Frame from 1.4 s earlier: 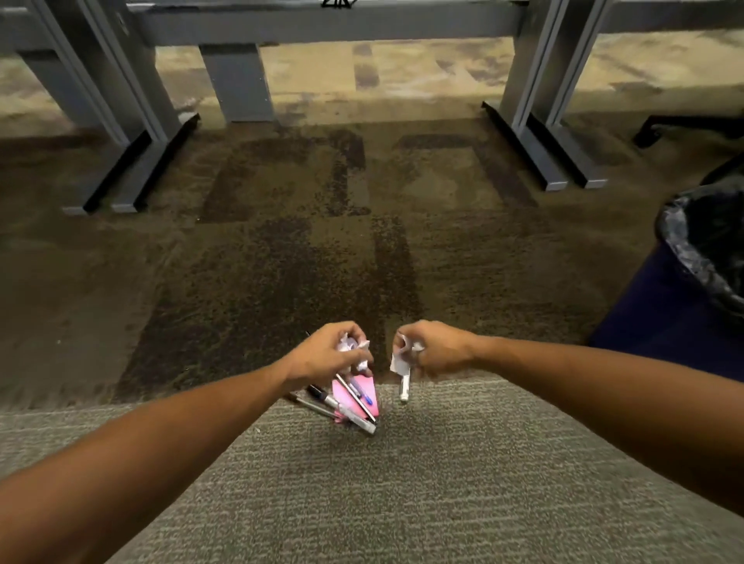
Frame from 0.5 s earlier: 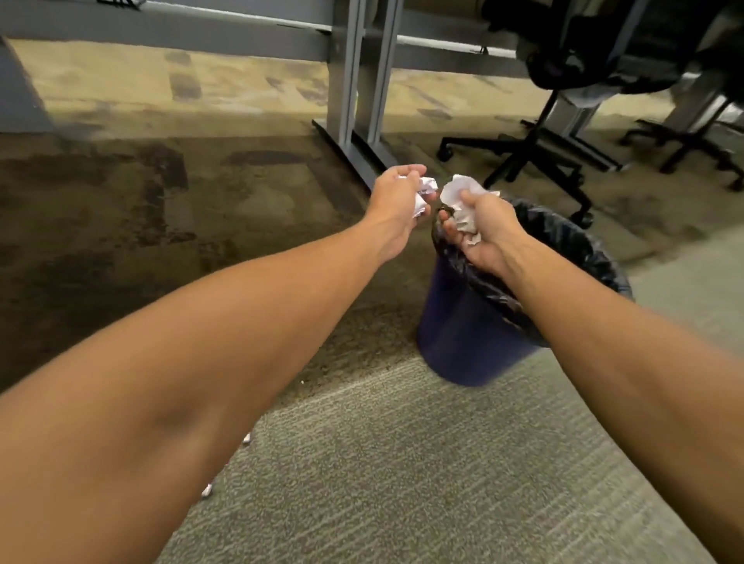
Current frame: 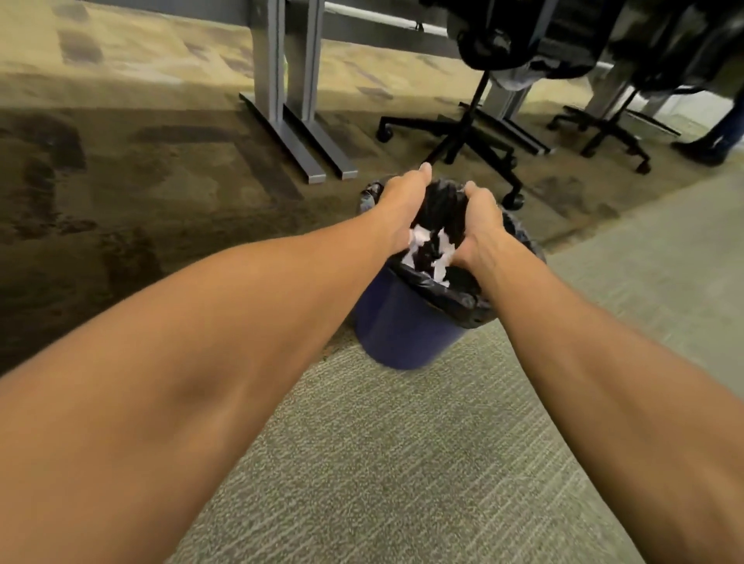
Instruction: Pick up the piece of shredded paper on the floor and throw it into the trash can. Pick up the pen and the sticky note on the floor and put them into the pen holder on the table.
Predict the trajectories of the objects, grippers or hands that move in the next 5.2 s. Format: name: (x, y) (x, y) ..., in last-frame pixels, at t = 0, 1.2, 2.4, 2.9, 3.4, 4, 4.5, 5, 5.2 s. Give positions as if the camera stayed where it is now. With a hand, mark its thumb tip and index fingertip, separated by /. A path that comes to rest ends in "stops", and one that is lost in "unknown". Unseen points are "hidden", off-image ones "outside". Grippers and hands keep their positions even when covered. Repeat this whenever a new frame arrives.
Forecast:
white marker with black cap: (44, 517) (44, 517) (45, 515) outside outside outside outside outside outside
white marker with black cap: (127, 438) (127, 438) (114, 417) (108, 392) outside (1, 429) (10, 439) (13, 425) outside
blue ballpoint pen: (73, 459) (73, 459) (73, 459) (73, 459) (73, 459) (69, 458) (79, 456) (66, 405) (53, 409)
left hand: (428, 170)/(413, 184) outside (58, 487)/(34, 510) (5, 496)/outside outside outside outside outside outside
right hand: (458, 184)/(443, 199) (94, 256)/(102, 239) (152, 408)/(165, 410) (143, 393)/(157, 400) (55, 412)/(70, 403) (41, 455)/(75, 431) (51, 456)/(80, 437) (73, 414)/(76, 398) (40, 422)/(66, 401)

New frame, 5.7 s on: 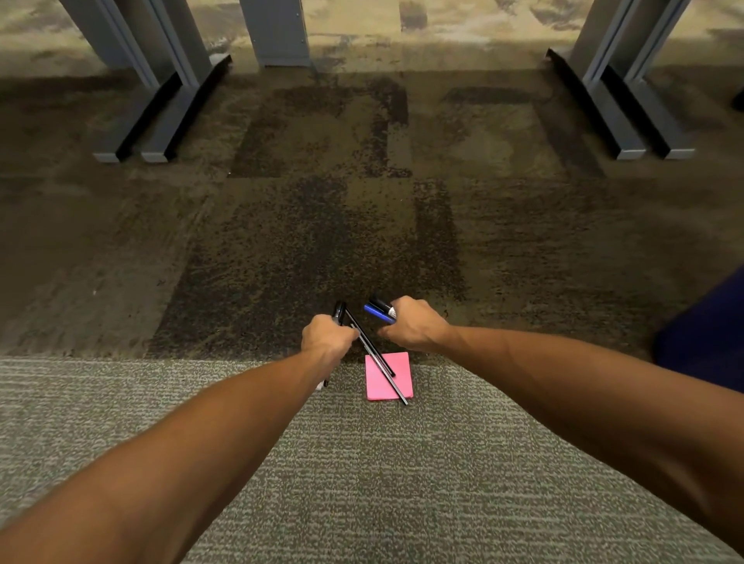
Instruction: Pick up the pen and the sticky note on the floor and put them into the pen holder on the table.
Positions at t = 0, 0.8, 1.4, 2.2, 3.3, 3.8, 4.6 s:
white marker with black cap: (330, 345) (332, 351) (346, 267) outside hidden hidden hidden
white marker with black cap: (393, 313) (383, 328) (424, 263) outside hidden hidden hidden
black-capped ballpoint pen: (335, 342) (338, 338) (355, 237) hidden hidden hidden hidden
blue ballpoint pen: (387, 319) (380, 333) (415, 257) hidden hidden hidden hidden
gray pencil: (370, 341) (370, 332) (403, 252) outside hidden hidden hidden
left hand: (359, 331)/(348, 337) (357, 324)/(345, 341) (365, 247)/(355, 269) outside unknown
right hand: (382, 331)/(390, 326) (372, 341)/(386, 341) (408, 263)/(415, 274) outside unknown

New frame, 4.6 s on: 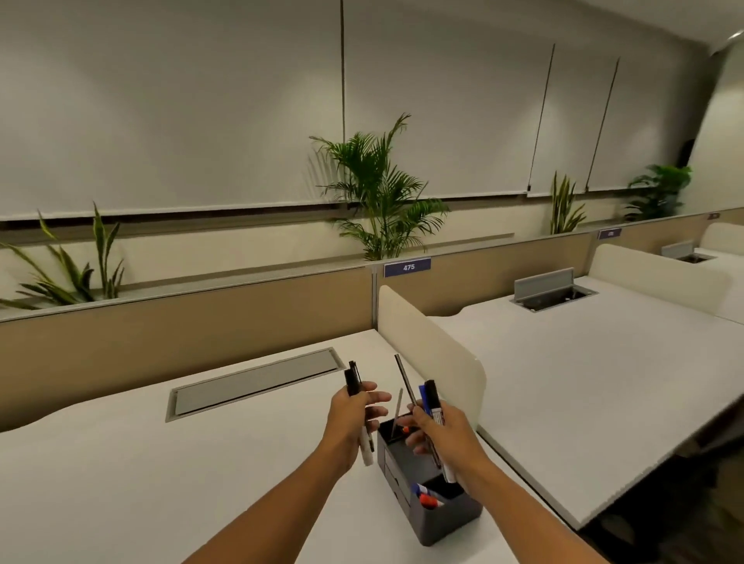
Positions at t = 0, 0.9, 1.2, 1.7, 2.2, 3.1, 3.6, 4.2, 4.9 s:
white marker with black cap: (359, 419) (408, 435) (422, 453) (427, 480) (431, 499) stops
white marker with black cap: (439, 428) (451, 407) (442, 403) (438, 420) (439, 435) (445, 443) (438, 505) stops
black-capped ballpoint pen: (363, 407) (410, 422) (422, 427) (414, 455) (394, 436) (393, 404) (375, 385) (377, 383) (367, 391)
blue ballpoint pen: (429, 416) (445, 405) (438, 401) (433, 422) (434, 433) (417, 408) (404, 399) (402, 396) (415, 411)
gray pencil: (417, 409) (433, 389) (426, 387) (421, 398) (431, 412) (401, 394) (387, 374) (390, 379) (378, 390)
left hand: (368, 395)/(373, 389) (418, 409)/(420, 406) (441, 429)/(434, 418) (432, 473)/(433, 457) (419, 435)/(416, 426) (410, 394)/(415, 392) (392, 373)/(396, 374) (400, 378)/(400, 376) (385, 387)/(387, 388)
right hand: (412, 406)/(408, 408) (431, 385)/(427, 386) (422, 381)/(418, 383) (417, 399)/(413, 404) (421, 412)/(415, 416) (423, 423)/(417, 409) (417, 441)/(422, 433) (409, 407)/(410, 394) (408, 410)/(405, 404)

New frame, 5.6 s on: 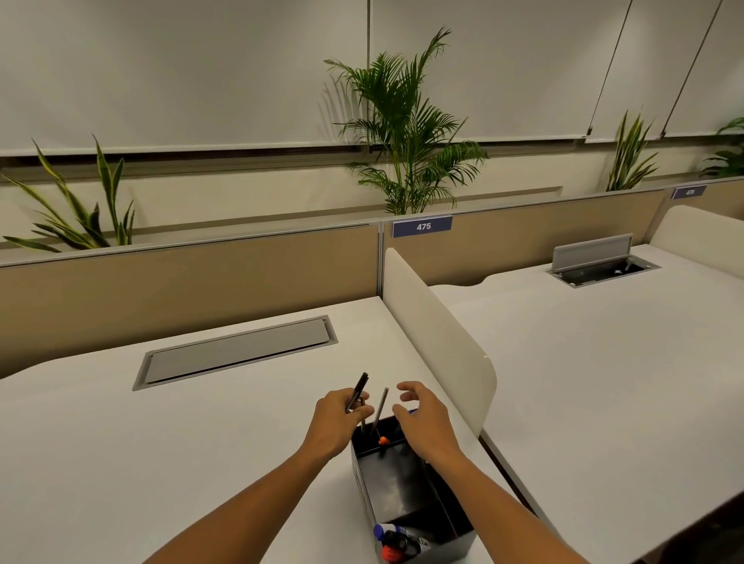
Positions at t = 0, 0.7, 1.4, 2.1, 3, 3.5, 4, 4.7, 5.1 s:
black-capped ballpoint pen: (352, 402) (388, 385) (392, 416) (387, 432) stops
left hand: (372, 405)/(368, 395) (399, 388)/(387, 345) (365, 386)/(363, 341) (345, 366)/(341, 350) outside outside outside outside outside
right hand: (397, 403)/(398, 383) (392, 374)/(390, 369) (392, 403)/(393, 400) (364, 384)/(373, 357) outside/(267, 555) outside outside outside outside

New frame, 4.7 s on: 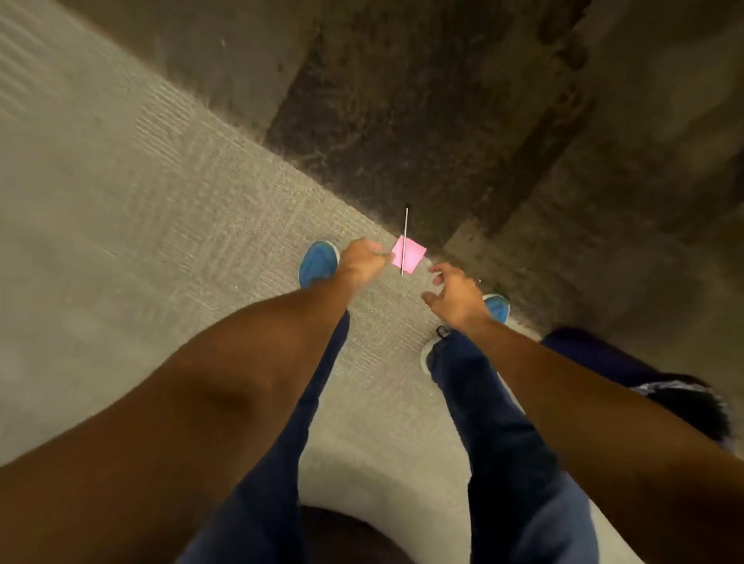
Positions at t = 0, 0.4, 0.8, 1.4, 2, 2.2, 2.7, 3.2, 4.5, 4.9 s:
gray pencil: (405, 240) (405, 237) (401, 235) (411, 206) (630, 118) hidden hidden hidden hidden hidden
pink sticky note pad: (408, 254) (408, 254) (410, 251) (444, 223) outside hidden hidden hidden hidden hidden
left hand: (394, 258)/(385, 254) (410, 229)/(400, 224) (411, 226)/(399, 225) (406, 209)/(424, 211) (663, 78)/outside unknown
right hand: (420, 296)/(427, 272) (415, 259)/(426, 245) (401, 258)/(428, 244) (445, 221)/(455, 227) outside unknown

